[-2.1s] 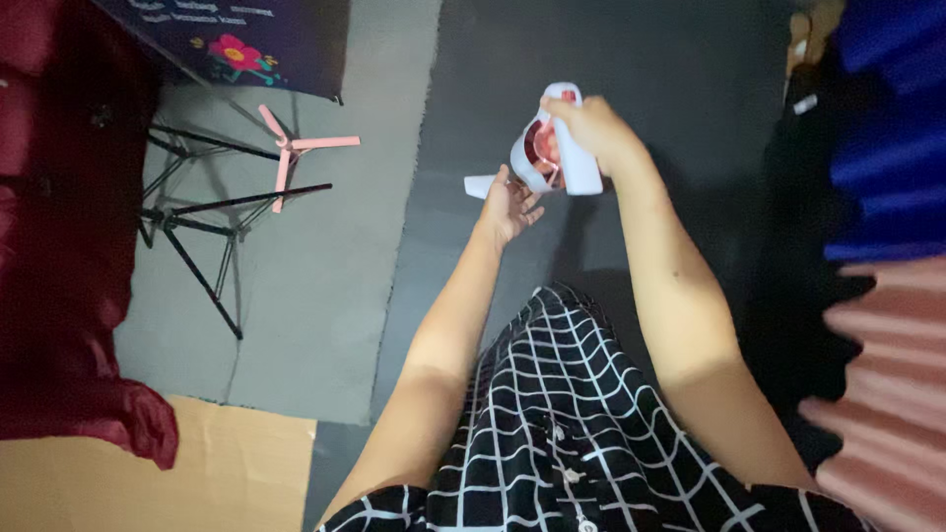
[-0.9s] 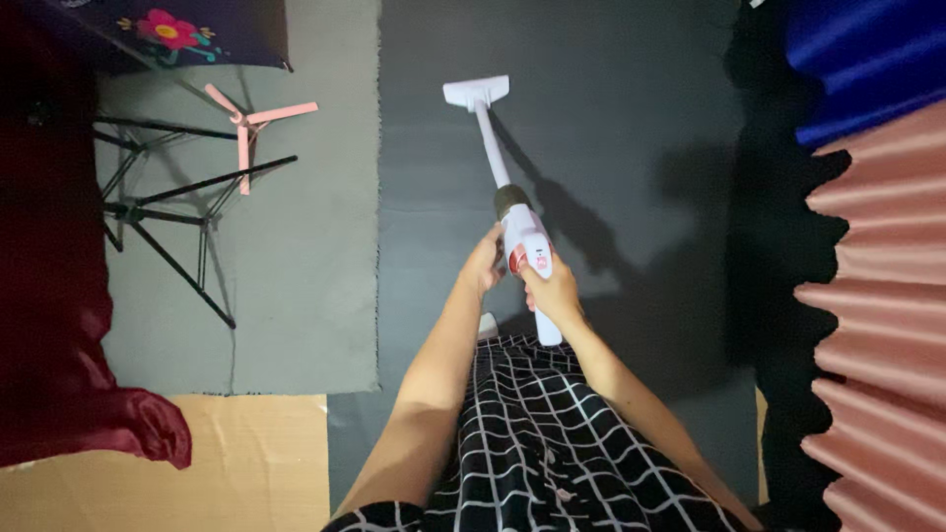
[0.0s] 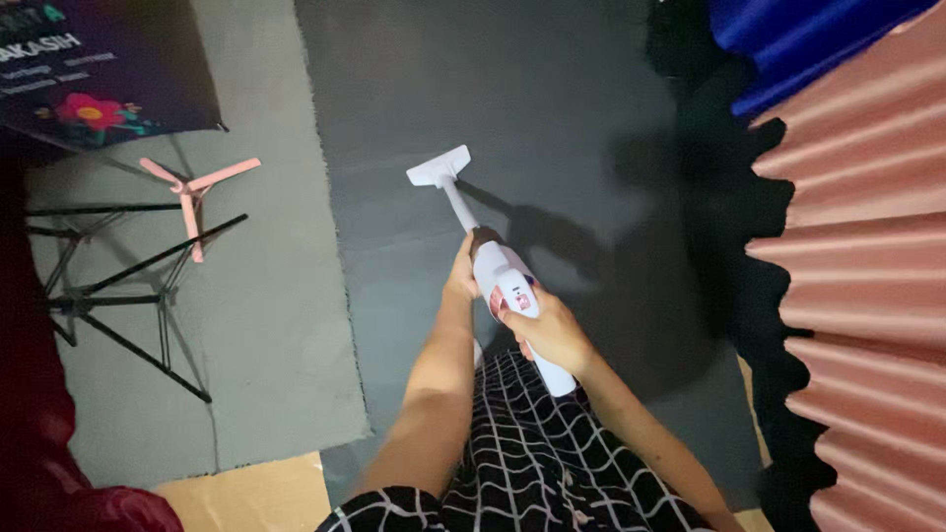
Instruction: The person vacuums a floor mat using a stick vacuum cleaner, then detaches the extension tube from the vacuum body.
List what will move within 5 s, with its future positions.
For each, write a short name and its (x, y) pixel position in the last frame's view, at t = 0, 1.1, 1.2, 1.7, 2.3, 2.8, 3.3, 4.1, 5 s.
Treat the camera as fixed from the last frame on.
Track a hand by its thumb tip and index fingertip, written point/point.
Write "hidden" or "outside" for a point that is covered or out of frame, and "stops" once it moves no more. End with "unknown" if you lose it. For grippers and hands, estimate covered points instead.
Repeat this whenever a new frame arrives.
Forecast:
white stick vacuum cleaner: (486, 247) (467, 199) (469, 179) (501, 233) (536, 243) (554, 164) (612, 202) (676, 180) (708, 129)
left hand: (473, 226)/(498, 234) (457, 262)/(470, 272) (459, 266)/(465, 267) (468, 258)/(474, 255) (491, 258)/(496, 257) (503, 249)/(509, 245) (562, 245)/(564, 243) (604, 244)/(604, 241) (609, 232)/(609, 230)
right hand: (502, 309)/(506, 301) (487, 245)/(498, 241) (487, 220)/(497, 223) (518, 285)/(529, 283) (549, 293)/(568, 292) (567, 207)/(577, 210) (624, 245)/(635, 246) (688, 219)/(698, 225) (716, 161)/(718, 171)

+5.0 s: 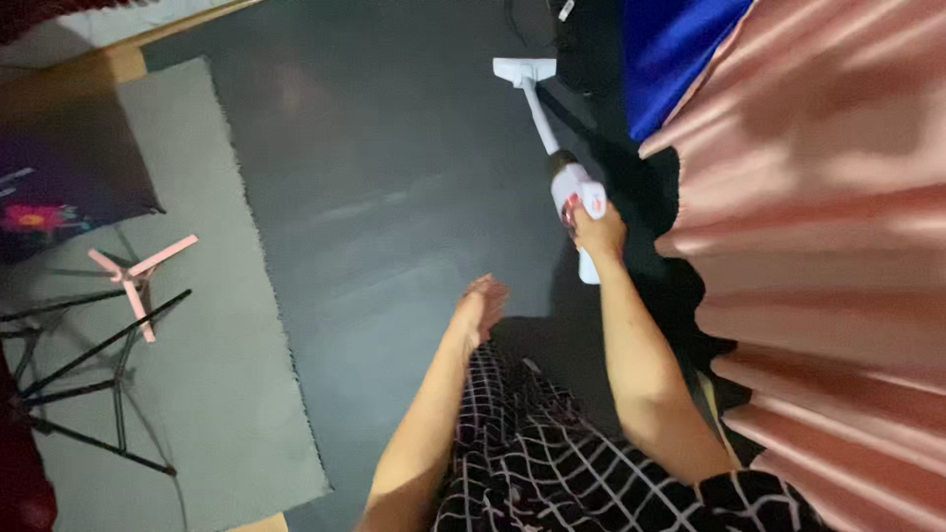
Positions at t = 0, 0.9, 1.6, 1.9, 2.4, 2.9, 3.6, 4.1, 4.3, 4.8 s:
white stick vacuum cleaner: (563, 166) (579, 169) (635, 232) (617, 268) (583, 227) (576, 312) (544, 303) (474, 222) (475, 263) (430, 226)
left hand: (486, 279)/(494, 274) (517, 254)/(523, 251) (584, 320)/(587, 314) (577, 321)/(580, 310) (561, 324)/(566, 313) (556, 325)/(562, 316) (525, 316)/(530, 306) (477, 313)/(483, 304) (462, 307)/(468, 296) (439, 305)/(446, 296)
right hand: (574, 197)/(585, 205) (589, 206)/(597, 217) (648, 270)/(651, 283) (632, 313)/(630, 321) (596, 270)/(601, 273) (605, 380)/(605, 367) (578, 359)/(581, 364) (498, 257)/(505, 263) (510, 305)/(512, 306) (457, 261)/(465, 268)

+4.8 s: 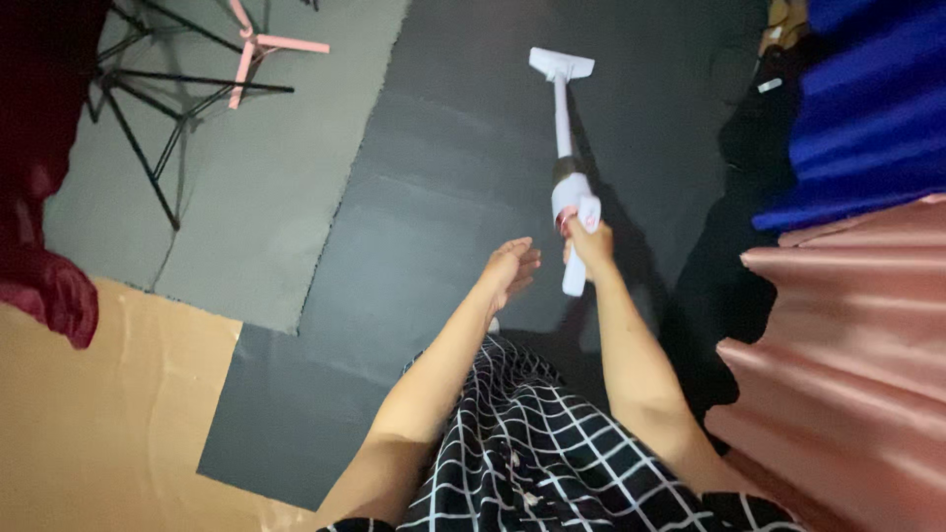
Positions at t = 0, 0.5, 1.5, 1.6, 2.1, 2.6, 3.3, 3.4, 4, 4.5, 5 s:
white stick vacuum cleaner: (568, 173) (545, 251) (494, 218) (485, 187) (420, 238) (403, 137) (384, 169) (384, 174) (391, 349) (379, 232) (350, 326)
left hand: (526, 244)/(532, 241) (523, 256)/(532, 252) (467, 272)/(476, 267) (450, 271)/(459, 266) (395, 235)/(407, 229) (348, 263)/(360, 256) (342, 268)/(356, 259) (342, 280)/(356, 270) (393, 344)/(405, 337) (329, 331)/(343, 325) (342, 313)/(358, 309)
right hand: (567, 219)/(568, 229) (554, 317)/(557, 320) (505, 271)/(507, 275) (492, 229)/(499, 240) (422, 303)/(426, 306) (408, 176)/(412, 189) (387, 196)/(396, 220) (387, 201)/(397, 225) (407, 412)/(413, 403) (385, 265)/(403, 276) (341, 391)/(357, 382)

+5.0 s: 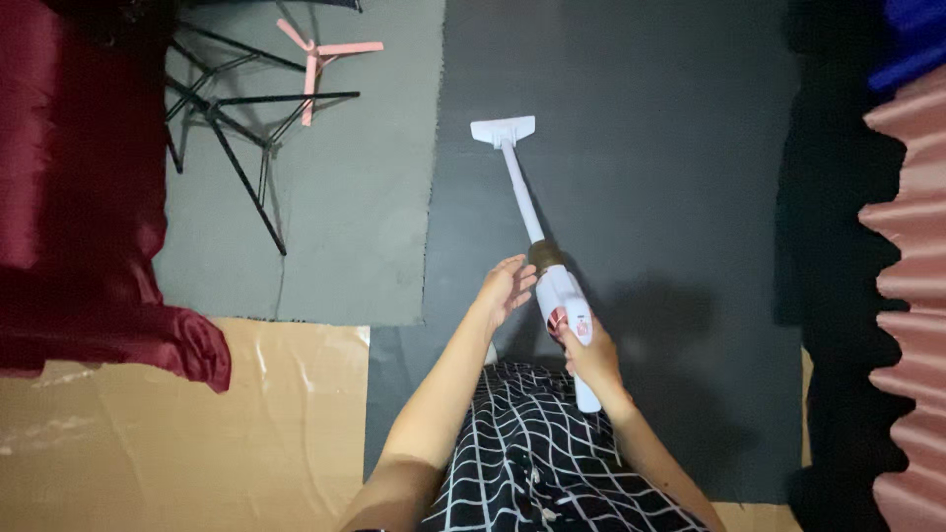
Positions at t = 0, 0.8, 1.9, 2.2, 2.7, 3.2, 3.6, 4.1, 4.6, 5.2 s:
white stick vacuum cleaner: (547, 260) (553, 232) (618, 258) (622, 184) (642, 200) (658, 194) (693, 158) (716, 224) (728, 146) (738, 146)
left hand: (518, 260)/(525, 256) (516, 259)/(524, 255) (580, 259)/(584, 256) (566, 261)/(571, 256) (572, 262)/(578, 259) (584, 259)/(589, 256) (600, 263)/(605, 258) (663, 253)/(668, 249) (649, 216)/(651, 217) (655, 200)/(656, 204)
right hand: (561, 321)/(565, 313) (558, 283)/(559, 295) (630, 321)/(630, 320) (631, 227)/(638, 241) (643, 248)/(652, 255) (662, 243)/(671, 248) (699, 200)/(708, 212) (719, 279)/(724, 289) (727, 184)/(734, 198) (736, 189)/(741, 210)

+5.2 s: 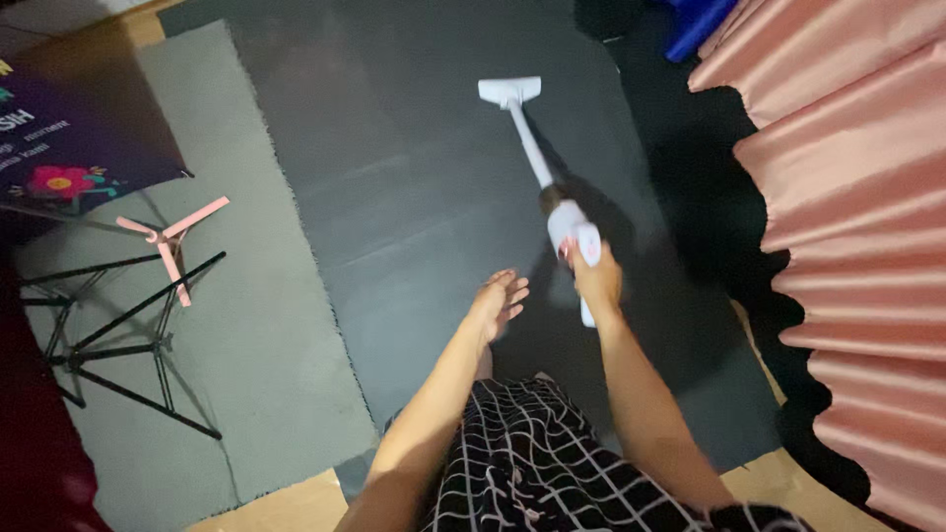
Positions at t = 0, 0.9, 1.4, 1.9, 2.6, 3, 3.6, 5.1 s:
white stick vacuum cleaner: (556, 201) (606, 216) (658, 159) (689, 182) (732, 232) (735, 172) (746, 115) outside
left hand: (511, 273)/(517, 270) (552, 252)/(559, 248) (608, 245)/(612, 241) (632, 244)/(634, 241) (657, 248)/(659, 243) (657, 250)/(660, 244) (663, 225)/(667, 218) (867, 190)/(844, 186)
right hand: (570, 244)/(588, 253) (624, 266)/(635, 277) (675, 198)/(689, 205) (708, 225)/(722, 236) (756, 280)/(770, 296) (752, 179)/(746, 188) (779, 46)/(773, 71) outside

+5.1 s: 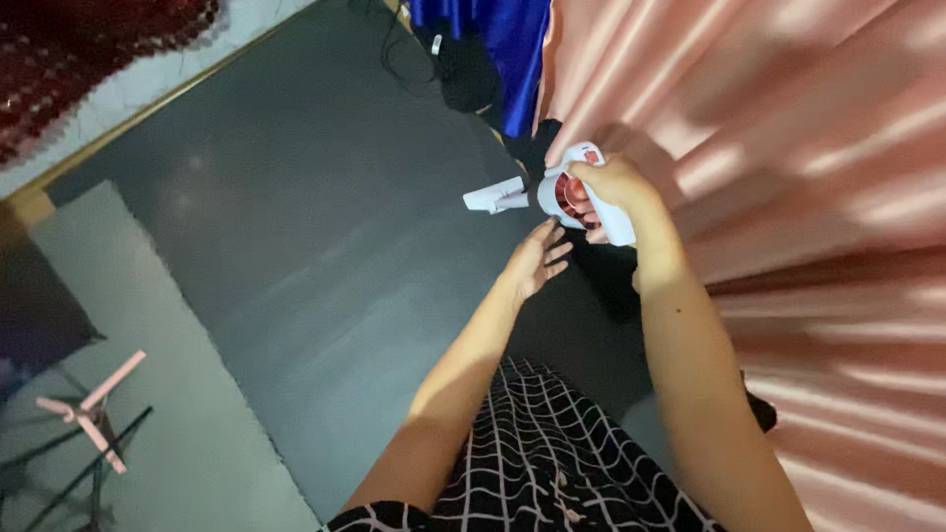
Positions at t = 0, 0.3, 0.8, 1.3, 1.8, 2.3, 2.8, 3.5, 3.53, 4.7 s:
white stick vacuum cleaner: (553, 192) (541, 191) (510, 279) (481, 229) (462, 270) (431, 247) (415, 244) (402, 300) (401, 297) (341, 309)
left hand: (549, 222)/(556, 218) (538, 216)/(556, 219) (511, 314)/(522, 320) (466, 298)/(472, 292) (449, 303)/(455, 298) (426, 294)/(433, 291) (407, 281)/(416, 276) (397, 271)/(405, 267) (396, 271)/(404, 267) (353, 338)/(362, 328)
right hand: (568, 171)/(580, 193) (553, 177)/(559, 201) (524, 330)/(528, 340) (489, 250)/(491, 264) (488, 312)/(493, 320) (449, 279)/(453, 289) (440, 280)/(450, 292) (438, 340)/(445, 346) (435, 334)/(441, 341) (372, 333)/(381, 340)

